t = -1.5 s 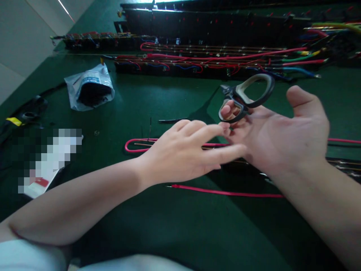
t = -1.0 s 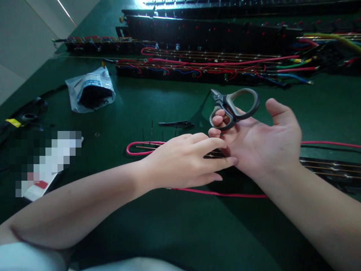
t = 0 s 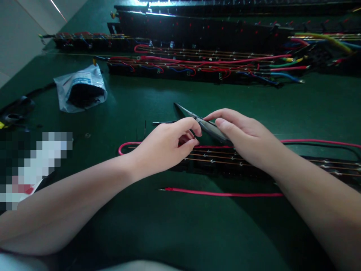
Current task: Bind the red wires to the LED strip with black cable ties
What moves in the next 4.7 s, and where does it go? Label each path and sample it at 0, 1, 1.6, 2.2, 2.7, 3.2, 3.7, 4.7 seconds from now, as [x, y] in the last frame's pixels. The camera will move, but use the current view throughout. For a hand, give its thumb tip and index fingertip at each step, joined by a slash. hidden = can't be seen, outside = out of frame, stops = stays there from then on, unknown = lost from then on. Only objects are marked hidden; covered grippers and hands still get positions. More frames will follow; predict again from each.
black and grey scissors: [203, 125] [209, 119] [214, 116] stops
black cable tie: [195, 137] [195, 144] [196, 138] [197, 136] [195, 137] [196, 135] [195, 133] [195, 136]
right hand: [213, 119]/[204, 125] [216, 128]/[212, 116] [210, 136]/[206, 137] [201, 163]/[204, 150] [200, 163]/[203, 151] [199, 162]/[199, 149] [201, 162]/[198, 151] [199, 165]/[193, 146]

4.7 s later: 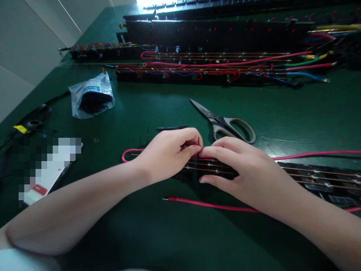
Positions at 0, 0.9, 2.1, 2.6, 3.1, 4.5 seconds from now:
black cable tie: [199, 145] [198, 150] [202, 146] [199, 146] [200, 143] [200, 135]
left hand: [198, 145]/[200, 151] [195, 143]/[195, 149] [199, 147]/[199, 148] [194, 144]/[198, 148] [196, 143]/[198, 144] [170, 127]/[171, 127]

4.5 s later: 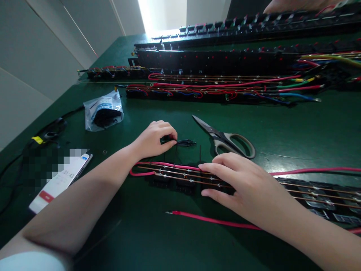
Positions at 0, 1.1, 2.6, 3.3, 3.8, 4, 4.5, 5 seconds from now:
black cable tie: [178, 142] [188, 143] [228, 161] [230, 163] [229, 162] [228, 162] [228, 163] [239, 161]
left hand: [174, 141]/[175, 140] [190, 141]/[190, 147] [196, 167]/[200, 168] [195, 165]/[199, 169] [219, 194]/[199, 170] [216, 193]/[197, 170] [216, 192]/[198, 169] [209, 185]/[196, 167]
right hand: [208, 188]/[200, 169] [209, 185]/[202, 167] [226, 159]/[227, 164] [229, 158]/[232, 163] [230, 157]/[233, 161] [230, 158]/[233, 162] [231, 158]/[232, 163] [240, 158]/[241, 162]

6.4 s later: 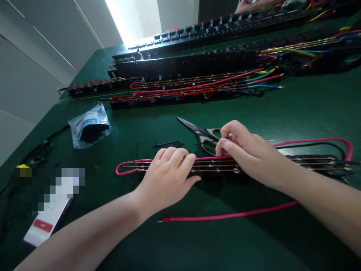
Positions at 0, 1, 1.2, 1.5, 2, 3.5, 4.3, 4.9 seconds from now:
black LED strip with red wires: [226, 168] [223, 173] [221, 171] [220, 171] [220, 170] [217, 171] [216, 170] [214, 172]
black cable tie: [219, 142] [216, 146] [210, 150] [209, 156] [207, 155] [210, 157] [208, 156] [207, 158]
right hand: [221, 138]/[222, 142] [215, 148]/[218, 148] [212, 150]/[214, 152] [211, 155]/[210, 156] [206, 156]/[211, 152] [211, 154]/[208, 158] stops

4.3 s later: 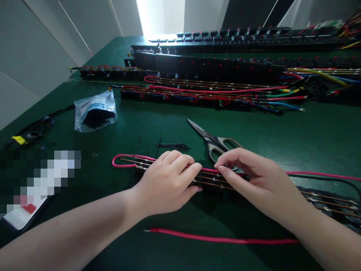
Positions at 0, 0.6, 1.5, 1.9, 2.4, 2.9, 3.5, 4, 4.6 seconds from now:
black LED strip with red wires: [222, 184] [220, 185] [215, 190] stops
black cable tie: [217, 167] [215, 169] [205, 183] [202, 187] [202, 185] [201, 185] [201, 181] [204, 177] [205, 175]
left hand: [199, 183]/[198, 169] [197, 184]/[198, 169] [193, 185]/[191, 180] [195, 185]/[193, 179] [194, 185]/[193, 181] [194, 185]/[191, 182] [194, 188]/[196, 181] [194, 188]/[208, 165] [194, 187]/[209, 169]
right hand: [219, 166]/[216, 169] [218, 168]/[217, 170] [211, 184]/[205, 187] [210, 186]/[206, 194] [209, 183]/[204, 190] [208, 184]/[203, 191] [209, 181]/[202, 188] [211, 182]/[205, 189] [211, 181]/[205, 187]

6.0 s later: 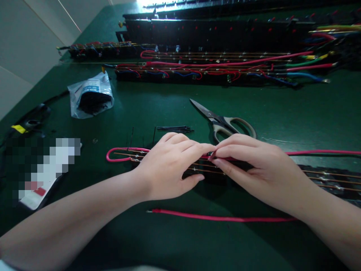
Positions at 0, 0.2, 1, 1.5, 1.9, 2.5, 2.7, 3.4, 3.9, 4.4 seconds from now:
left hand: [200, 170]/[213, 150] [201, 170]/[216, 149] [201, 169]/[215, 148] [200, 170]/[215, 149] [200, 170]/[217, 148] [200, 170]/[213, 149] [199, 170]/[209, 150] [199, 171]/[205, 156] stops
right hand: [217, 158]/[212, 164] [217, 158]/[212, 164] [217, 156]/[212, 159] [216, 155]/[211, 160] [216, 155]/[211, 160] [217, 156]/[211, 157] [217, 157]/[211, 159] [217, 158]/[211, 157] [215, 158]/[210, 157] [216, 160]/[211, 160]

